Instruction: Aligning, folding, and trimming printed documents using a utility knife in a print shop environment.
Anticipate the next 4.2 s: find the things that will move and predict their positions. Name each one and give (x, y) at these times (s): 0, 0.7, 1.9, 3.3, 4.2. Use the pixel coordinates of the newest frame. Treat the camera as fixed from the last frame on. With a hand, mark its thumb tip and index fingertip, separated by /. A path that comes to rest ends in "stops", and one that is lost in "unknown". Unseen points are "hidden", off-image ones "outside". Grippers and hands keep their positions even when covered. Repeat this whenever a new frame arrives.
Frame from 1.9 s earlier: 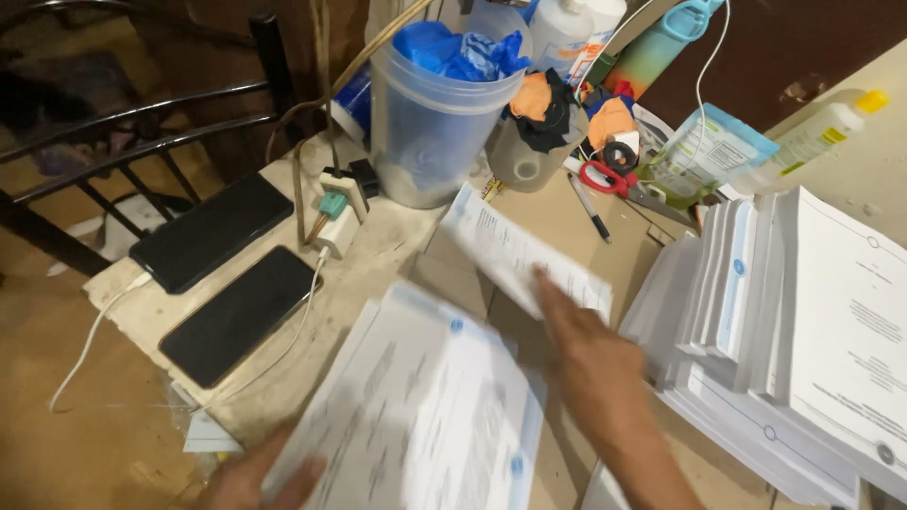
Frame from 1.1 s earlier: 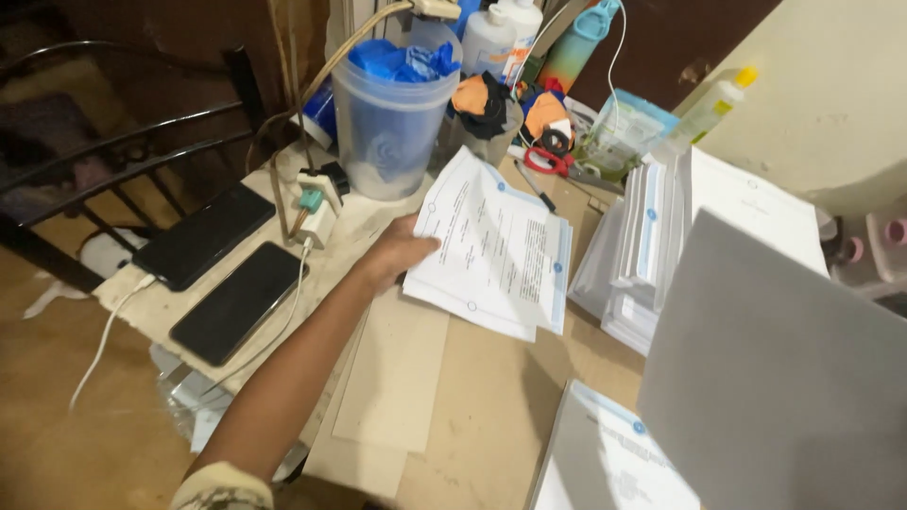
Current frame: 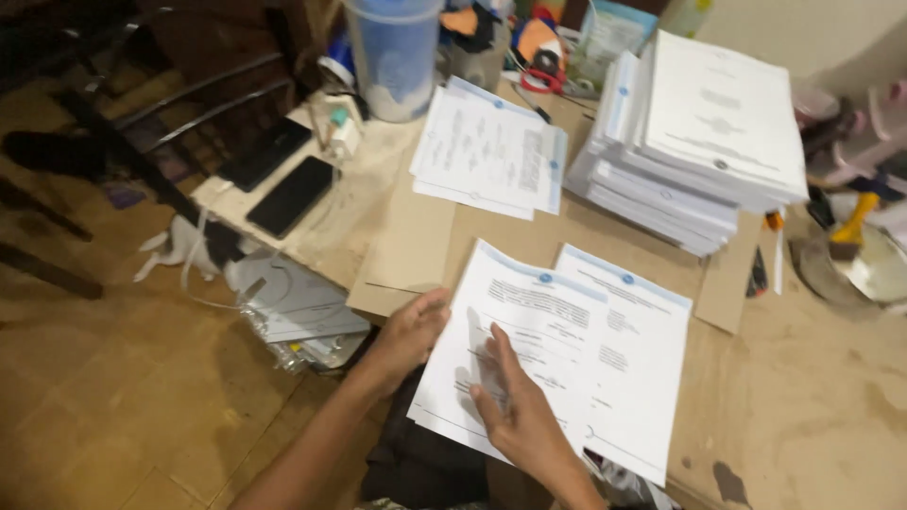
thin stack of approval sheets: (510, 354) (423, 287) (424, 286) (416, 279) (414, 275)
left hand: (451, 316)/(452, 292) (367, 266)/(369, 242) (429, 396)/(452, 334) (411, 378)/(436, 324) (403, 381)/(427, 338)
right hand: (468, 391)/(496, 323) (699, 421)/(717, 407) (752, 341)/(745, 333) (747, 354)/(762, 341) (743, 352)/(750, 338)

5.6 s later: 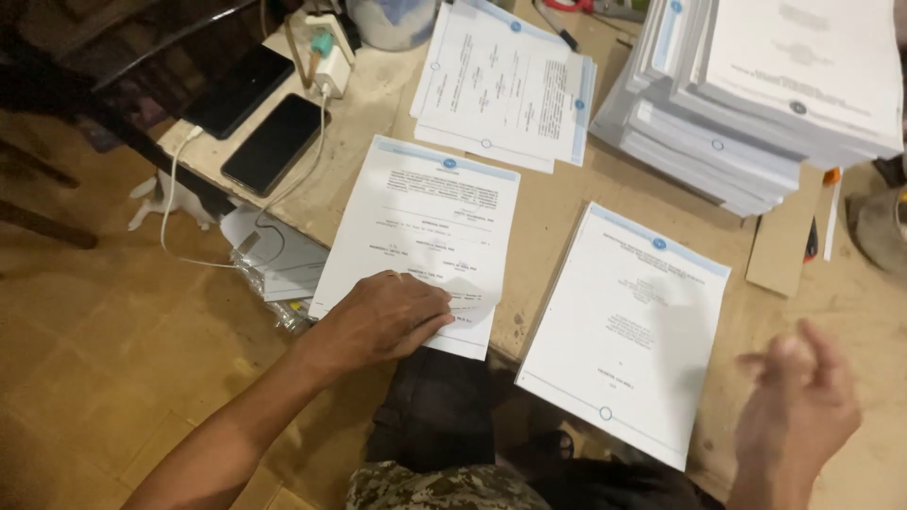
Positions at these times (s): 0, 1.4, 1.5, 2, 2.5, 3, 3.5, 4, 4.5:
single signed approval sheet: (421, 244) (441, 260) (476, 287) (666, 372) (664, 362) (661, 366) stops
left hand: (446, 317)/(433, 322) (404, 317)/(432, 307) (423, 331)/(448, 316) outside/(670, 507) (661, 465)/(672, 461) (553, 416)/(584, 371) (533, 422)/(574, 374) (541, 416)/(571, 399) (559, 417)/(572, 399)
right hand: (771, 349)/(797, 325) (489, 329)/(513, 258) (526, 320)/(552, 257) (795, 406)/outside (680, 506)/(734, 463) (637, 481)/(665, 444) (644, 476)/(656, 441) (617, 481)/(677, 441) (721, 454)/(764, 436)

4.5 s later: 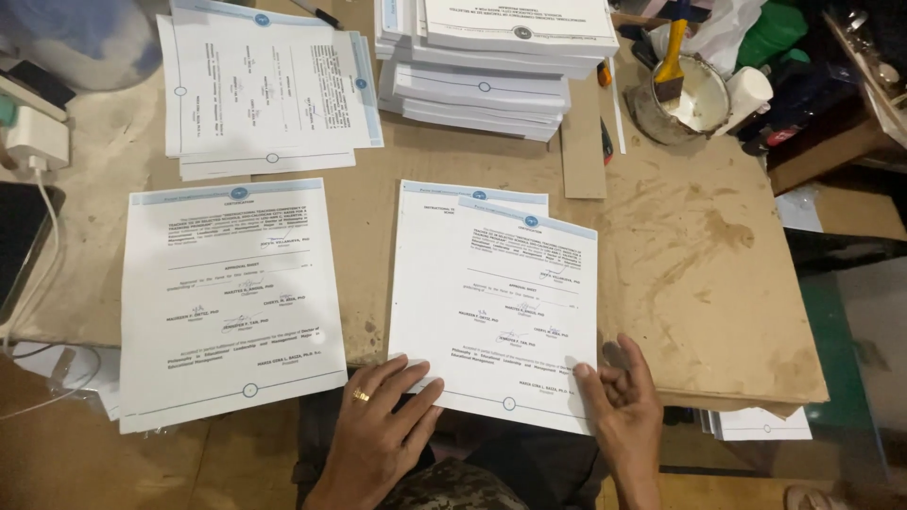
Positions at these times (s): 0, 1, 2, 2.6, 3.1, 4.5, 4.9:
single signed approval sheet: (513, 316) (624, 279) (634, 210) (518, 298) (519, 308) (482, 284) (479, 284)
thick bound manuscript with title page: (425, 276) (479, 287) (453, 293) (416, 287) (406, 255) (342, 263) (342, 263)
left hand: (438, 406)/(440, 386) (464, 388)/(467, 358) (279, 367)/(295, 387) (257, 385)/(278, 409) (455, 322)/(436, 262) (415, 303)/(407, 246) (409, 337)/(406, 252)
right hand: (586, 369)/(617, 335) (698, 315)/(723, 297) (619, 316)/(639, 248) (571, 307)/(600, 283) (576, 302)/(619, 261) (548, 286)/(579, 255) (543, 288)/(576, 255)

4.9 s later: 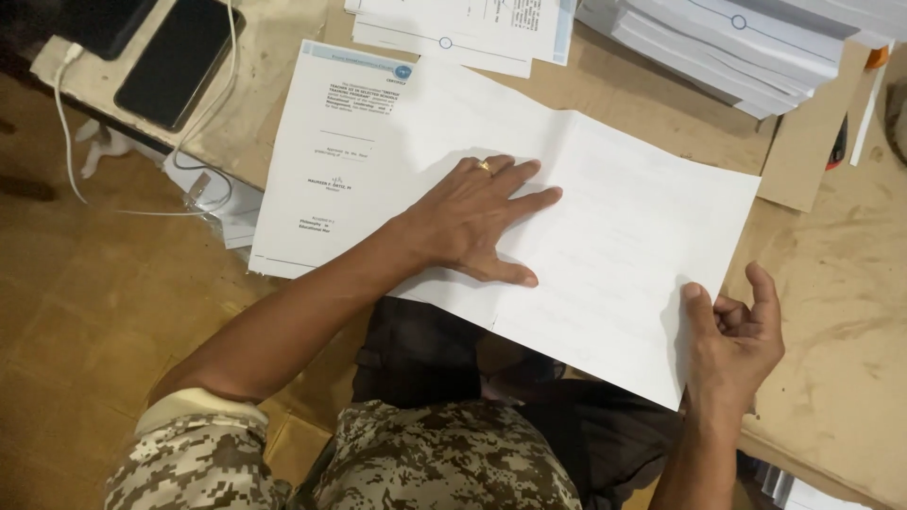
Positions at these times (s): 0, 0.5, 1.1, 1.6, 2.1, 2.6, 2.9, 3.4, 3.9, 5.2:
left hand: (530, 282)/(556, 192) (520, 293)/(557, 189) (521, 294)/(555, 191) (520, 292)/(555, 189) (514, 294)/(552, 187) (527, 294)/(556, 192) (517, 289)/(578, 212) (638, 332)/(641, 225) (651, 361)/(681, 224) (655, 352)/(684, 225)
right hand: (697, 287)/(751, 264) (701, 295)/(760, 275) (639, 399)/(667, 374) (640, 392)/(669, 370) (618, 350)/(647, 311) (579, 168)/(583, 128) (599, 163)/(617, 116) (668, 357)/(682, 333) (687, 314)/(688, 303) (728, 208)/(747, 195)

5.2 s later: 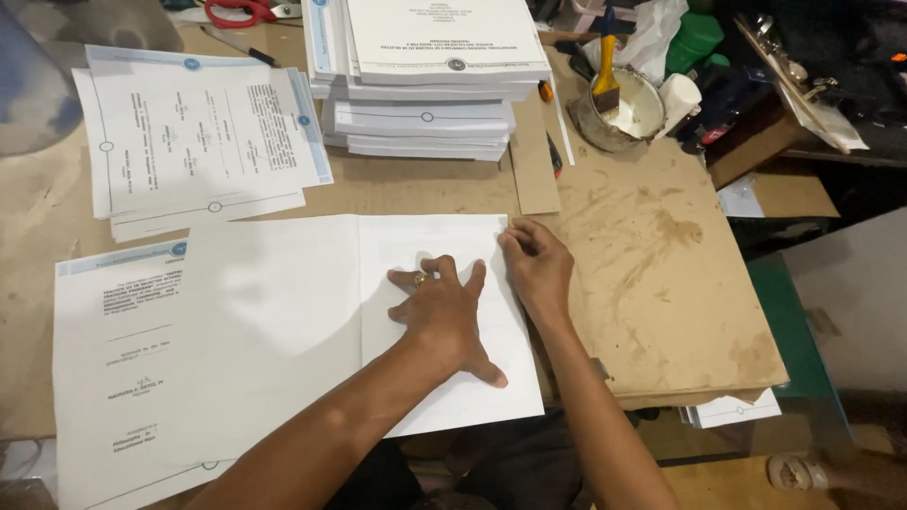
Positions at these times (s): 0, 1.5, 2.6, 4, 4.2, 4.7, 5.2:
single signed approval sheet: (446, 323) (434, 317) (448, 309) (484, 338) (644, 357) (577, 341) (572, 337)
long brown cardboard strip: (533, 153) (533, 153) (533, 153) (533, 153) (533, 153) (533, 153) (553, 125)
red and black utility knife: (556, 156) (556, 156) (556, 156) (556, 156) (556, 156) (556, 156) (540, 136)
left hand: (498, 381)/(474, 267) (510, 402)/(482, 268) (465, 407)/(461, 288) (486, 441)/(507, 435) (561, 344)/(596, 337) (562, 239)/(564, 239) (555, 237)/(554, 232)
right hand: (505, 236)/(514, 220) (531, 398)/(537, 387) (512, 250)/(501, 248) (598, 427)/(639, 360) (642, 402)/(670, 355) (633, 252)/(649, 234) (582, 174)/(591, 151)

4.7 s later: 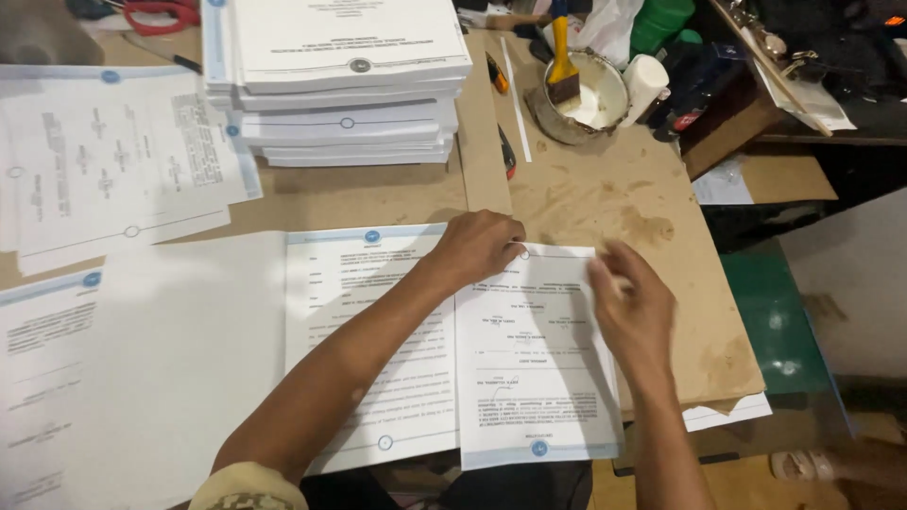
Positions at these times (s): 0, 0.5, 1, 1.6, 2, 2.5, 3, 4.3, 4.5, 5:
single signed approval sheet: (536, 354) (531, 350) (543, 347) (541, 331) (527, 292) (520, 294) (500, 265) (515, 315) (509, 310) (508, 304)
long brown cardboard strip: (482, 142) (502, 122) (692, 324) (730, 392) (726, 407) (580, 305) (580, 305) (561, 310) (558, 297) (553, 292)
red and black utility knife: (507, 152) (490, 132) (471, 113) (468, 120) (468, 120) (468, 120) (465, 122) (627, 444) (602, 441) (598, 417)
left hand: (513, 246)/(516, 245) (504, 245)/(505, 238) (469, 183)/(483, 164) (537, 461)/(589, 408) (504, 384)/(541, 355) (509, 396)/(542, 356) (521, 405)/(547, 373) (552, 255)/(552, 228) (545, 242)/(549, 218) (539, 237)/(544, 215)
right hand: (584, 260)/(602, 239) (531, 174)/(542, 148) (728, 411)/(733, 380) (757, 497)/(766, 468) outside/(759, 490) (622, 360)/(645, 327) (463, 136)/(478, 94) (594, 417)/(609, 403) (577, 429)/(611, 412) (580, 416)/(614, 396)

